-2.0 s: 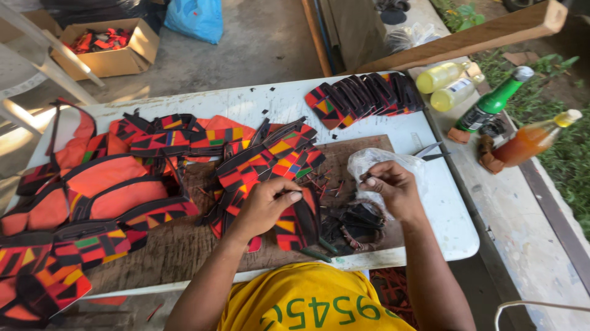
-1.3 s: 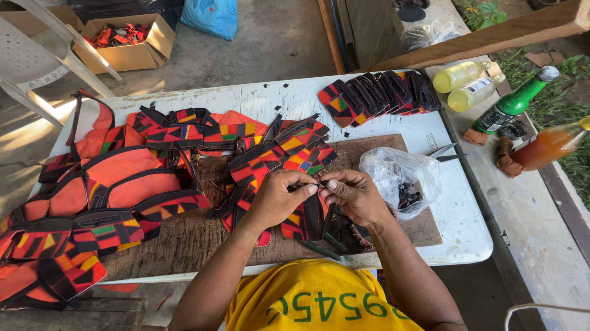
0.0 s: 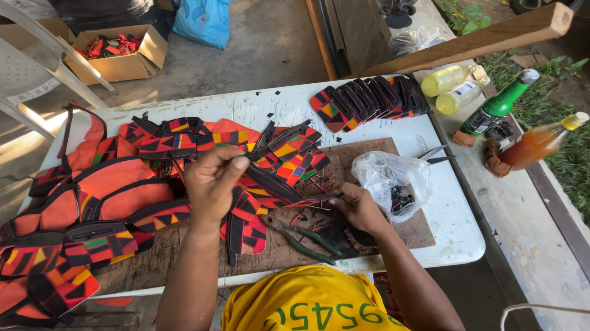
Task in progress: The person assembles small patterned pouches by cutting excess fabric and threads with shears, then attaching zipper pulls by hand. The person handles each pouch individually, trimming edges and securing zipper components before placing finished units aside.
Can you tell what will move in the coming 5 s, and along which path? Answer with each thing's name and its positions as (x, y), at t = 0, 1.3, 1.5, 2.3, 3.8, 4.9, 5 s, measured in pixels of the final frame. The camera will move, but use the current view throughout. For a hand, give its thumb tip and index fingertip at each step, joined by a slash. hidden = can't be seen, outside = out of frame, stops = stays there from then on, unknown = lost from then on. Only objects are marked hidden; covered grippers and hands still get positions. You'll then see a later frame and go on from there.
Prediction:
patterned zipper pouch with orange lining: (281, 191) (332, 253) (330, 255) (329, 254) (325, 253) stops
left hand: (242, 163)/(241, 158) (302, 199)/(306, 198) (303, 205)/(308, 205) (309, 213)/(312, 212) (309, 216)/(313, 210) (311, 209)/(313, 208) (313, 208)/(313, 206)
right hand: (330, 201)/(332, 197) (323, 215)/(325, 198) (323, 218)/(323, 205) (321, 221)/(311, 194) (329, 218)/(321, 198) (322, 215)/(316, 211) (324, 212)/(320, 210)

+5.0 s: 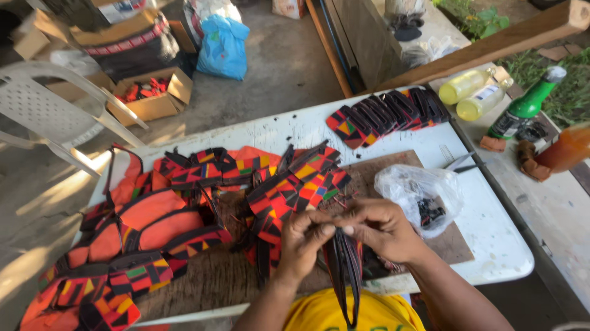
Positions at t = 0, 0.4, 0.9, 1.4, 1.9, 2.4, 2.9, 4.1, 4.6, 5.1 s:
patterned zipper pouch with orange lining: (344, 267) (334, 252) (344, 241) (311, 189) (308, 190) (356, 227) (369, 225) (358, 235) (357, 217) (355, 219)
left hand: (334, 223)/(334, 222) (322, 212)/(323, 210) (319, 198)/(321, 197) (297, 153)/(299, 155) (293, 158)/(295, 158) (347, 195)/(344, 187) (367, 218)/(356, 206) (336, 203)/(337, 211) (346, 202)/(344, 196) (343, 202)/(342, 189)
right hand: (346, 228)/(341, 225) (346, 229)/(342, 218) (347, 222)/(331, 211) (329, 232)/(330, 221) (322, 233)/(324, 222) (346, 206)/(350, 200) (358, 205)/(360, 204) (341, 222)/(342, 221) (357, 200)/(360, 199) (349, 210)/(354, 192)

